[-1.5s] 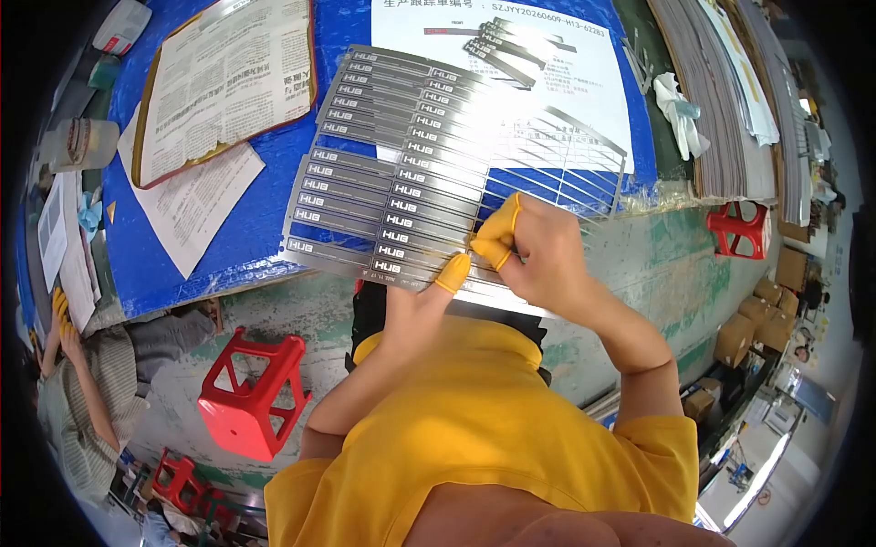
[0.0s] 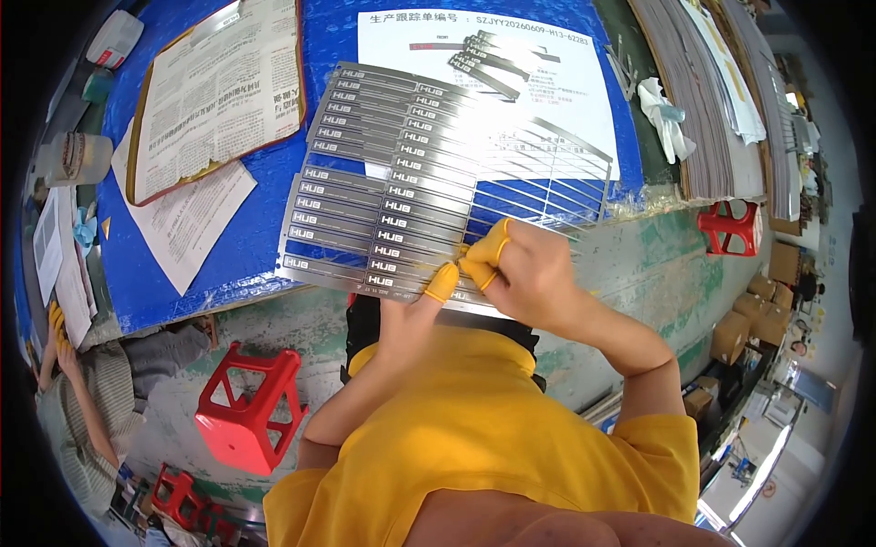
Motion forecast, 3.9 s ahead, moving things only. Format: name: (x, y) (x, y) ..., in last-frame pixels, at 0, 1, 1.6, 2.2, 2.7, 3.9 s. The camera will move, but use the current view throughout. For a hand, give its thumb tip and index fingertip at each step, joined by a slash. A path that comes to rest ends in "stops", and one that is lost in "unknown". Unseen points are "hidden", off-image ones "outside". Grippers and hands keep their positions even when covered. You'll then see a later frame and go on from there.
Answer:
single metal HUB strip: (476, 271) (508, 49) hidden hidden hidden hidden
left hand: (454, 275)/(449, 246) (458, 280)/(453, 245) (447, 282)/(453, 263) (406, 302)/(420, 260) (454, 69)/(463, 44) (451, 77)/(449, 61)
right hand: (476, 260)/(481, 255) (533, 58)/(530, 44) (509, 80)/(525, 52) (515, 80)/(516, 60) (505, 86)/(509, 66) (505, 94)/(512, 74)

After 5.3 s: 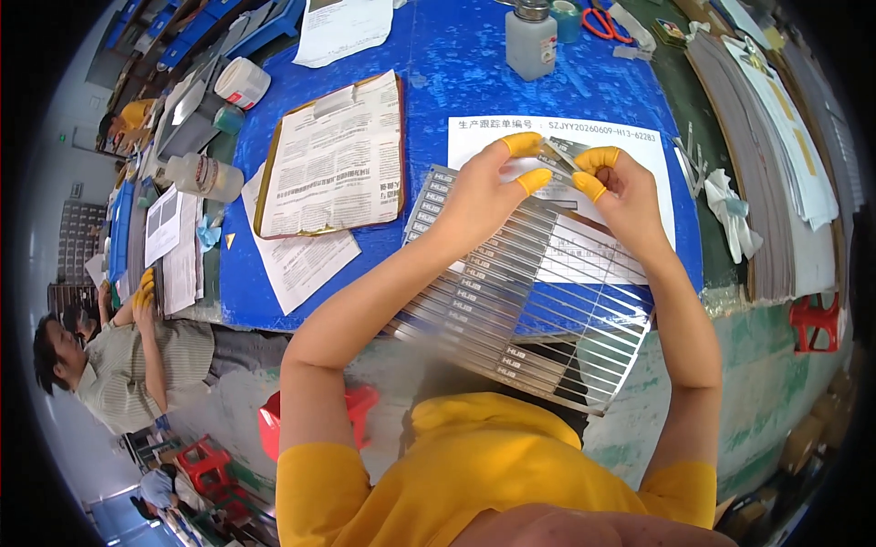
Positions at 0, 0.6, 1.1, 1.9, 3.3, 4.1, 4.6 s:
bunch of metal HUB strips: (558, 161) (546, 147) (346, 90) (335, 104) (331, 101) (345, 99) (345, 99)
left hand: (541, 179)/(534, 147) (542, 150)/(538, 134) (346, 95)/(346, 78) (333, 118)/(339, 111) (344, 102)/(321, 88) (541, 141)/(552, 128) (543, 140)/(549, 133)
right hand: (575, 183)/(576, 169) (565, 174)/(561, 157) (571, 176)/(560, 159) (565, 187)/(554, 173) (604, 161)/(605, 149) (604, 168)/(607, 155) (606, 169)/(607, 159)

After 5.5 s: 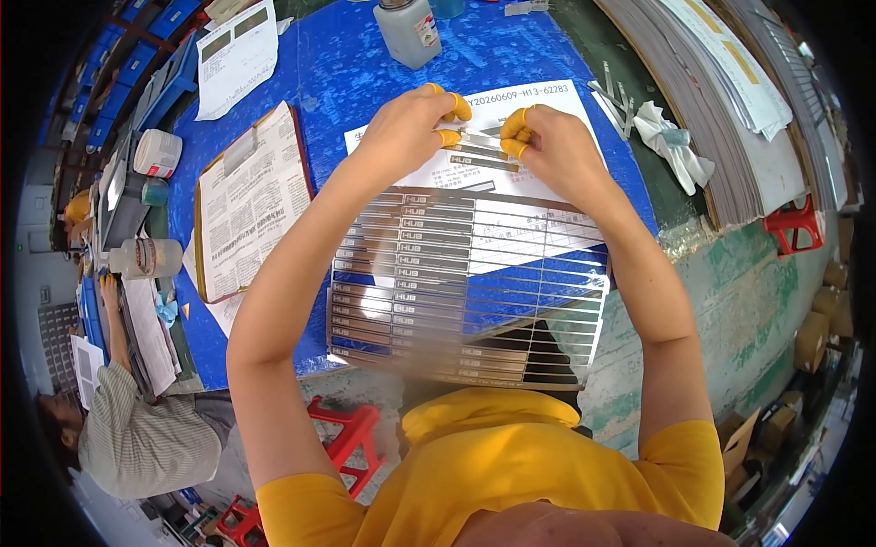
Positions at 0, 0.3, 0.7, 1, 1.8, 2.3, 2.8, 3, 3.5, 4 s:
bunch of metal HUB strips: (480, 141) (480, 142) (476, 144) (472, 153) (476, 163) (477, 165) (474, 161) stops
left hand: (446, 133)/(453, 116) (449, 134)/(453, 123) (445, 136)/(446, 123) (445, 148)/(448, 136) (447, 163)/(450, 151) (444, 164)/(444, 154) (441, 161)/(440, 153) (440, 157)/(440, 148) (433, 165)/(436, 147) (437, 196)/(431, 170)
right hand: (520, 145)/(518, 134) (518, 148)/(520, 137) (518, 152)/(514, 135) (508, 159)/(504, 141) (510, 167)/(511, 150) (509, 167)/(510, 153) (506, 169)/(507, 155) (503, 168)/(505, 153) stops

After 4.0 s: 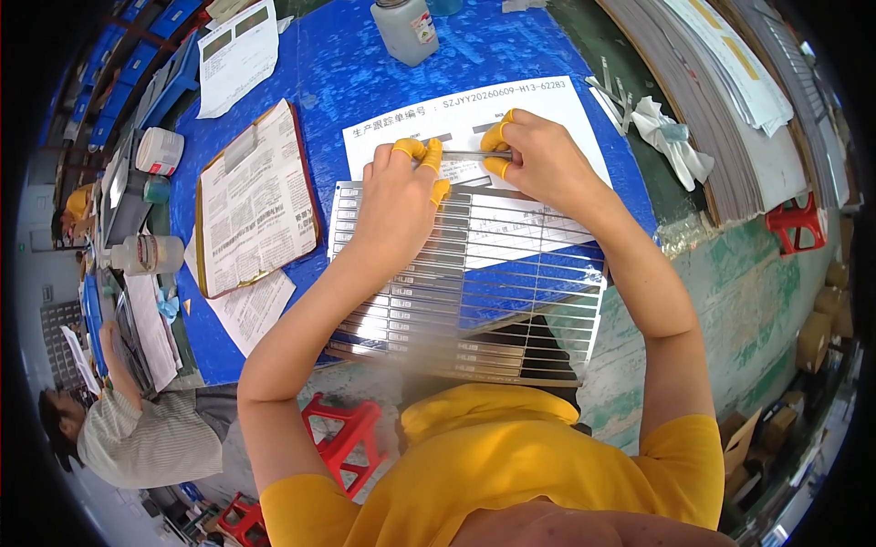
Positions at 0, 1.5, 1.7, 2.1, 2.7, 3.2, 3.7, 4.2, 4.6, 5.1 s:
bunch of metal HUB strips: (468, 155) (242, 153) (245, 157) (243, 147) (247, 144) (239, 159) (239, 159) hidden hidden hidden
single metal HUB strip: (489, 349) (489, 349) (489, 349) (489, 349) (489, 349) (489, 349) (489, 349) (489, 349) (506, 347) (506, 348)
left hand: (435, 191)/(429, 166) (229, 163)/(230, 154) (239, 166)/(242, 159) (242, 161)/(242, 154) (247, 163)/(253, 142) (275, 287)/(264, 255) (370, 401)/(389, 398) (469, 364)/(479, 353) (488, 367)/(497, 350) (488, 368)/(498, 347)
right hand: (495, 164)/(500, 149) (485, 142)/(472, 127) (485, 143)/(474, 130) (484, 148)/(473, 136) (484, 152)/(474, 139) (479, 162)/(470, 151) (486, 142)/(475, 131) (511, 296)/(503, 280) (530, 350)/(527, 340) (516, 353)/(519, 341)

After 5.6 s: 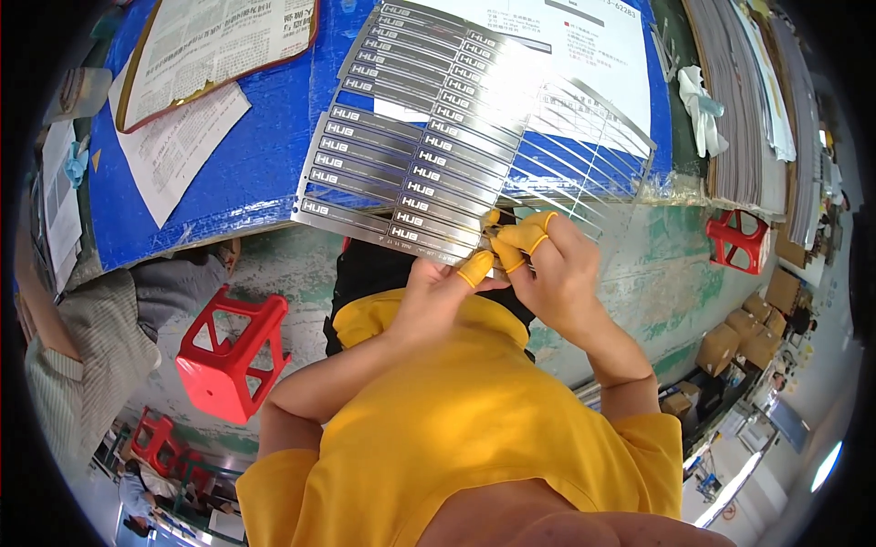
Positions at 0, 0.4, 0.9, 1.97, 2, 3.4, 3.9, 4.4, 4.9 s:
single metal HUB strip: (515, 241) (516, 244) (511, 243) (601, 193) (618, 173) (620, 55) stops
left hand: (484, 258)/(498, 239) (485, 265)/(502, 253) (481, 259)/(500, 261) (476, 256)/(494, 248) (477, 255)/(494, 247) (476, 258)/(489, 242) (482, 261)/(500, 248) stops
right hand: (506, 248)/(520, 240) (507, 243)/(524, 234) (510, 240)/(523, 240) (565, 195)/(575, 189) (591, 168)/(598, 162) (511, 249)/(516, 233) (507, 252)/(512, 239) (514, 250)/(513, 246) (513, 246)/(514, 236)

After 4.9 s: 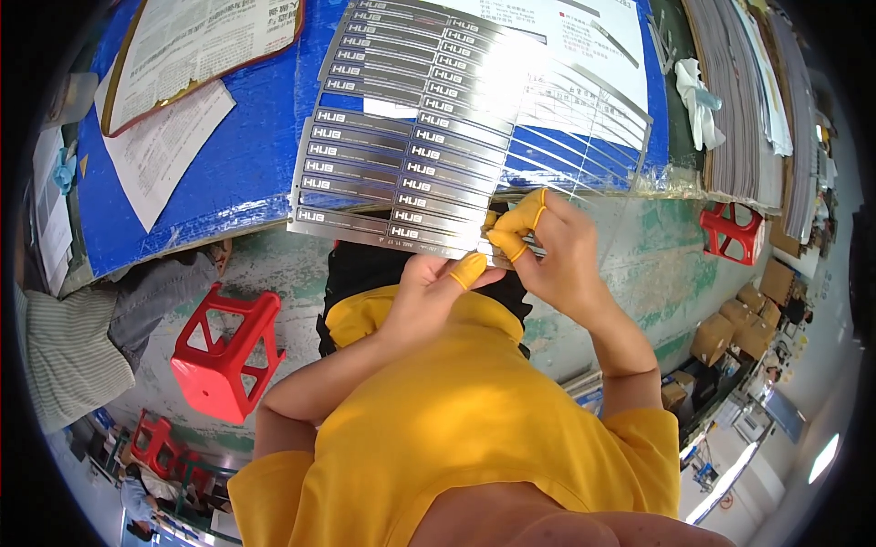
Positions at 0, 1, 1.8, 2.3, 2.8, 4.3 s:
single metal HUB strip: (511, 246) (506, 244) (605, 39) stops
left hand: (476, 259)/(495, 245) (478, 250)/(497, 239) (461, 251)/(477, 237) (445, 238)/(477, 243) (454, 245)/(479, 245) (461, 245)/(485, 250)
right hand: (507, 241)/(509, 231) (505, 237)/(517, 233) (613, 36)/(618, 29) (508, 247)/(511, 230) (502, 253)/(514, 237) (507, 247)/(508, 242)

